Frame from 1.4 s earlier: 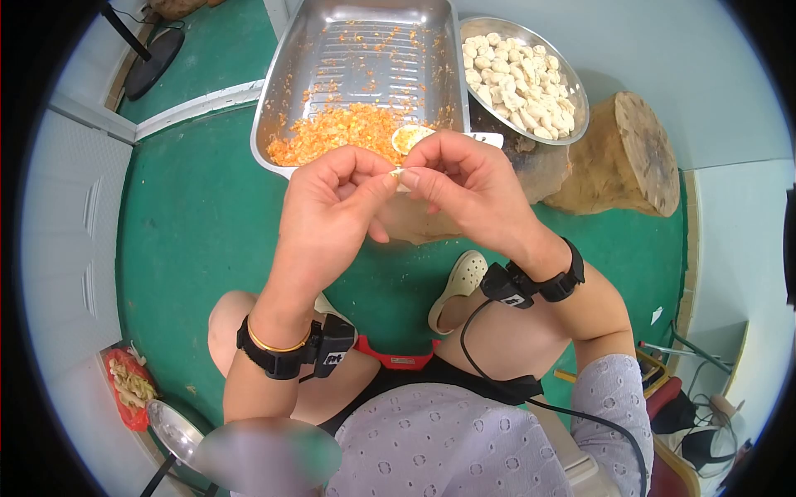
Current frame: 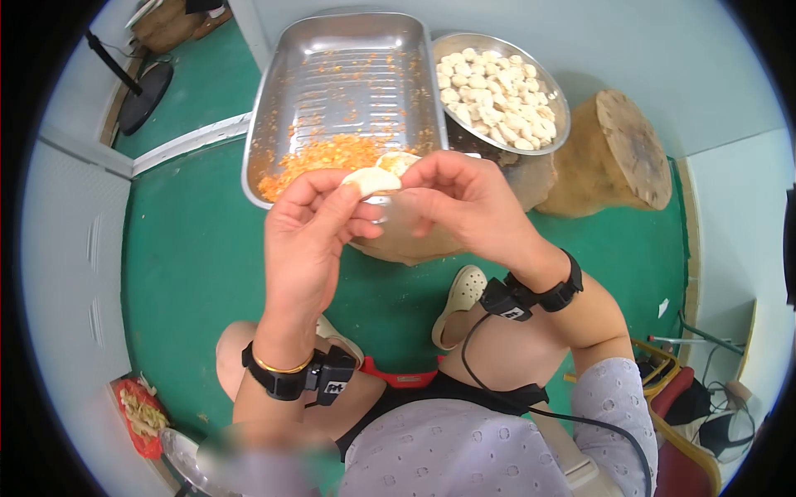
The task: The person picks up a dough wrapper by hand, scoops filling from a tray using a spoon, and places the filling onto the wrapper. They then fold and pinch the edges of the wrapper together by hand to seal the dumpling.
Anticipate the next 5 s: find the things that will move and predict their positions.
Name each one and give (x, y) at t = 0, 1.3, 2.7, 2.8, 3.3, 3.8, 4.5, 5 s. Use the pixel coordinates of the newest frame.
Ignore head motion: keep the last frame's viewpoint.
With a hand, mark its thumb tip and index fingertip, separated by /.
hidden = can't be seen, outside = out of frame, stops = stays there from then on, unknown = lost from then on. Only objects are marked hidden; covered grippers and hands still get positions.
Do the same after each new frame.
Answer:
white dough dumpling: (372, 183) (371, 203) (378, 203) (380, 203) (381, 209) (379, 213) (385, 214) (380, 209)
left hand: (349, 185)/(356, 174) (374, 199)/(375, 195) (375, 207)/(377, 195) (374, 206)/(376, 194) (377, 207)/(382, 201) (383, 212)/(383, 209) (378, 213)/(380, 205) (370, 208)/(372, 201)
right hand: (404, 194)/(403, 188) (401, 208)/(404, 206) (406, 196)/(402, 188) (403, 200)/(399, 190) (403, 211)/(406, 206) (400, 215)/(403, 206) (404, 214)/(407, 207) (405, 201)/(398, 189)

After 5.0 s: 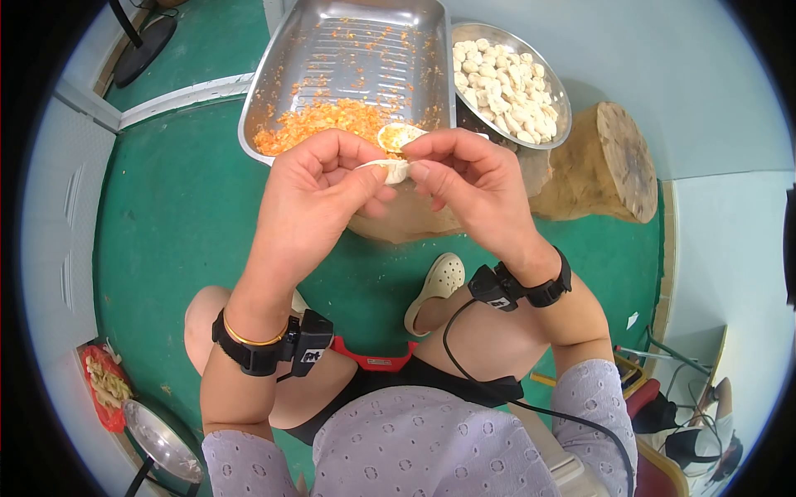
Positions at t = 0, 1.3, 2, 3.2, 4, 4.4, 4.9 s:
white dough dumpling: (391, 170) (398, 177) (396, 171) (400, 179) (406, 179) (403, 176) (401, 183)
left hand: (381, 167)/(383, 161) (392, 175)/(393, 172) (379, 164)/(385, 160) (391, 177)/(397, 176) (389, 168)/(397, 162) (384, 164)/(392, 158) (389, 166)/(394, 165)
right hand: (418, 165)/(410, 153) (408, 179)/(412, 168) (418, 169)/(417, 160) (409, 188)/(414, 181) (419, 174)/(416, 169) (425, 161)/(414, 155) (411, 182)/(414, 174)

